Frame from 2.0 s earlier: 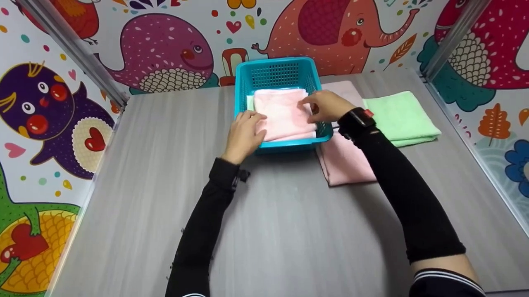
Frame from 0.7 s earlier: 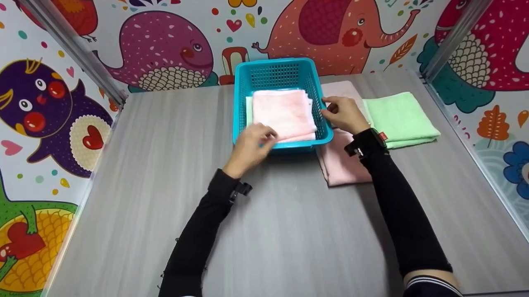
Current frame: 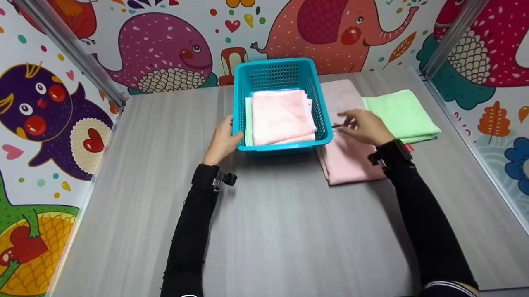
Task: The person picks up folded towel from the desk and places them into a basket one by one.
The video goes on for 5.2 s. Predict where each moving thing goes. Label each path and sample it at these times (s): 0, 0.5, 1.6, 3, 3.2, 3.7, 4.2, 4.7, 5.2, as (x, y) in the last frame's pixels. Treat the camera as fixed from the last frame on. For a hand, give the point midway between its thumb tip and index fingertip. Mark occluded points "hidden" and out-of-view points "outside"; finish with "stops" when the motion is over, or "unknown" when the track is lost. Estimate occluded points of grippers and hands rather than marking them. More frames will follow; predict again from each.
teal plastic basket: (281, 104) (282, 123) (283, 130) stops
folded pink towel: (350, 156) (350, 156) (350, 156) (358, 153) (359, 144) (361, 112) (313, 118) (301, 118) (283, 90)
left hand: (237, 126) (237, 146) (236, 156) (236, 161) (234, 149) (241, 126) (279, 128) (281, 132) (261, 101)
right hand: (337, 126) (348, 151) (370, 148) (359, 135) (361, 121) (368, 88) (325, 97) (314, 101) (299, 92)

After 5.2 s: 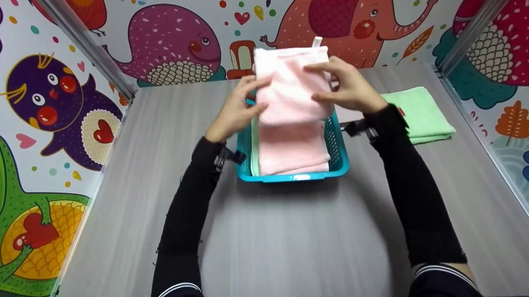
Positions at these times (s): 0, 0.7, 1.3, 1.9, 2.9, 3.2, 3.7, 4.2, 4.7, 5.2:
folded pink towel: (292, 85) (283, 87) (281, 100) stops
folded pale mauve towel: (350, 113) (350, 113) (350, 113) (350, 113) (350, 113) (350, 113) (350, 97) (350, 107) (357, 128) (359, 133)
left hand: (269, 96) (267, 97) (266, 114) (267, 115) (245, 113) (247, 121) stops
right hand: (308, 87) (298, 93) (295, 109) (301, 112) (332, 80) (349, 98) (340, 108) (342, 119) (346, 139) (374, 128)

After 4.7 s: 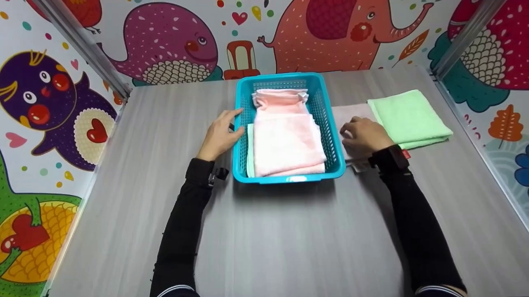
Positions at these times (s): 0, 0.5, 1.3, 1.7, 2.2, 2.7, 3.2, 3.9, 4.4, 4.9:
folded pale mauve towel: (355, 130) (357, 135) (357, 133) (367, 117) (375, 91) (294, 77) (286, 70) (282, 89) (281, 97) (281, 100)
left hand: (243, 122) (243, 121) (243, 122) (244, 122) (255, 117) (275, 84) (268, 81) (269, 97) (270, 109) (272, 114)
right hand: (343, 140) (370, 130) (364, 127) (379, 103) (397, 77) (318, 59) (310, 60) (297, 95) (293, 106) (294, 109)

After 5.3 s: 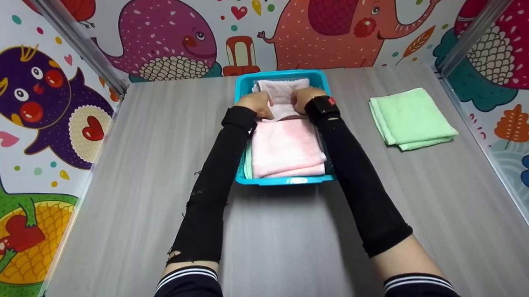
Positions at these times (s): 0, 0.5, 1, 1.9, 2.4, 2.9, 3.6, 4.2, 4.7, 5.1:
folded light green towel: (412, 119) (412, 119) (412, 119) (412, 119) (412, 119) (385, 120) (356, 122) (367, 100) (335, 63) (280, 65)
left hand: (272, 115) (274, 102) (274, 109) (272, 100) (244, 114) (241, 117) (241, 118) (243, 118) (257, 92) (261, 63)
right hand: (294, 108) (294, 99) (292, 107) (303, 88) (394, 82) unknown

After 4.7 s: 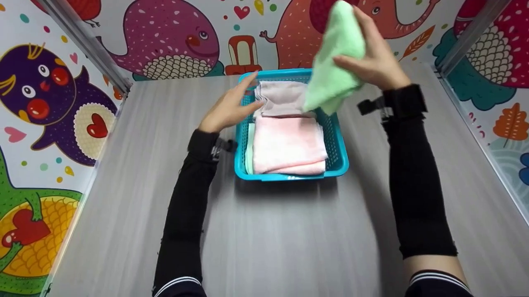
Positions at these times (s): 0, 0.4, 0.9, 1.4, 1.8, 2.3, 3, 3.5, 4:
folded light green towel: (336, 59) (285, 61) (285, 74) (286, 91) (284, 93) (284, 96) (282, 98) stops
left hand: (259, 90) (264, 61) (273, 81) (273, 99) (269, 100) (268, 101) stops
right hand: (342, 39) (289, 41) (300, 75) (298, 98) (299, 100) stops

